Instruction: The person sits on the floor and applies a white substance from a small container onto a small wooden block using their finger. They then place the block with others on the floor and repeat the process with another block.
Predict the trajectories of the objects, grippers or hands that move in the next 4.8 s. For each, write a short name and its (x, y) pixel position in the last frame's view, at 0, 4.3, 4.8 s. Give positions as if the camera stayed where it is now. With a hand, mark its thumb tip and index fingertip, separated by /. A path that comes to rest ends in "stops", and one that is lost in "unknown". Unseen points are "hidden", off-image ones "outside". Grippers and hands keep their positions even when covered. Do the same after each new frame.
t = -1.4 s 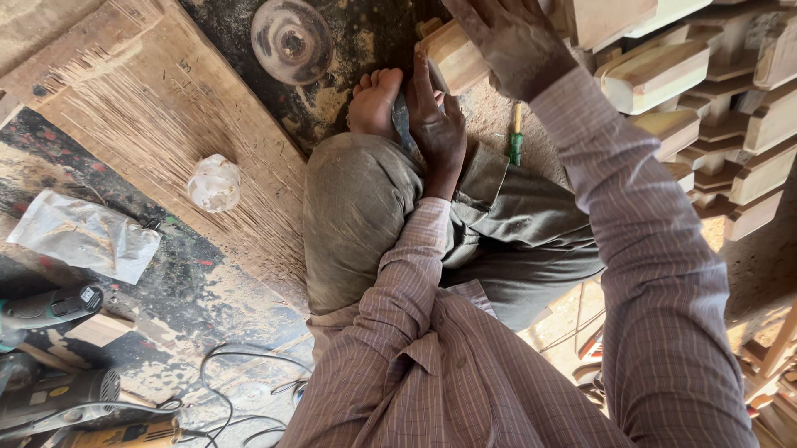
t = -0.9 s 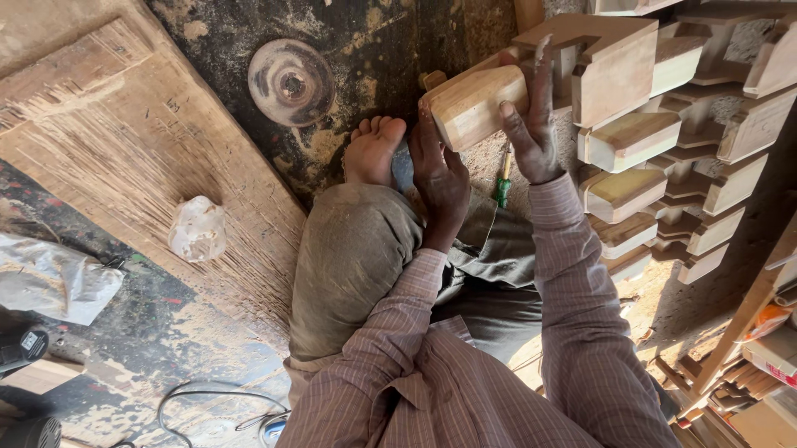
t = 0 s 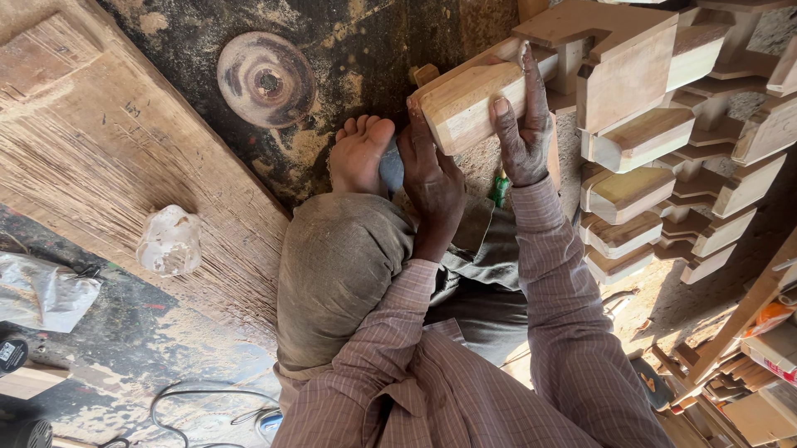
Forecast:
left hand: (439, 141)/(409, 103) (445, 123)/(397, 87) (437, 135)/(393, 99)
right hand: (499, 103)/(528, 53) (480, 121)/(524, 74) (480, 116)/(533, 70)

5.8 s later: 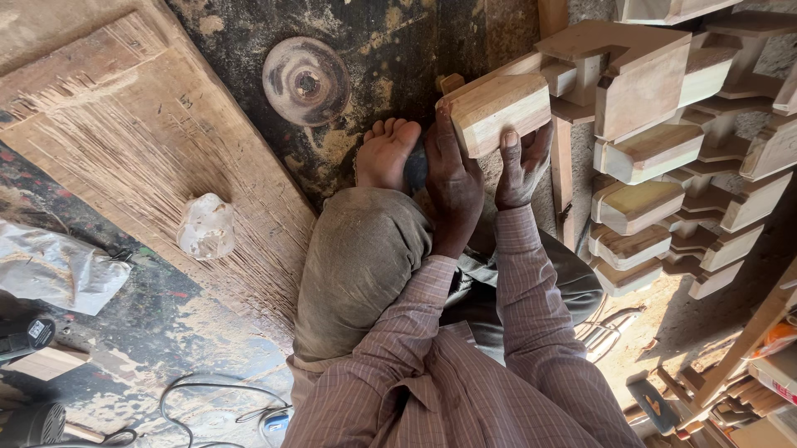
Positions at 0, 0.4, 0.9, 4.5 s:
chamfered wooden block: (501, 112) (493, 110) (495, 116) (498, 132)
left hand: (468, 140)/(439, 105) (482, 139)/(439, 100) (489, 138)/(469, 88) (505, 128)/(500, 80)
right hand: (509, 133)/(534, 103) (498, 141)/(548, 108) (496, 240)/(544, 218) (545, 126)/(546, 109)

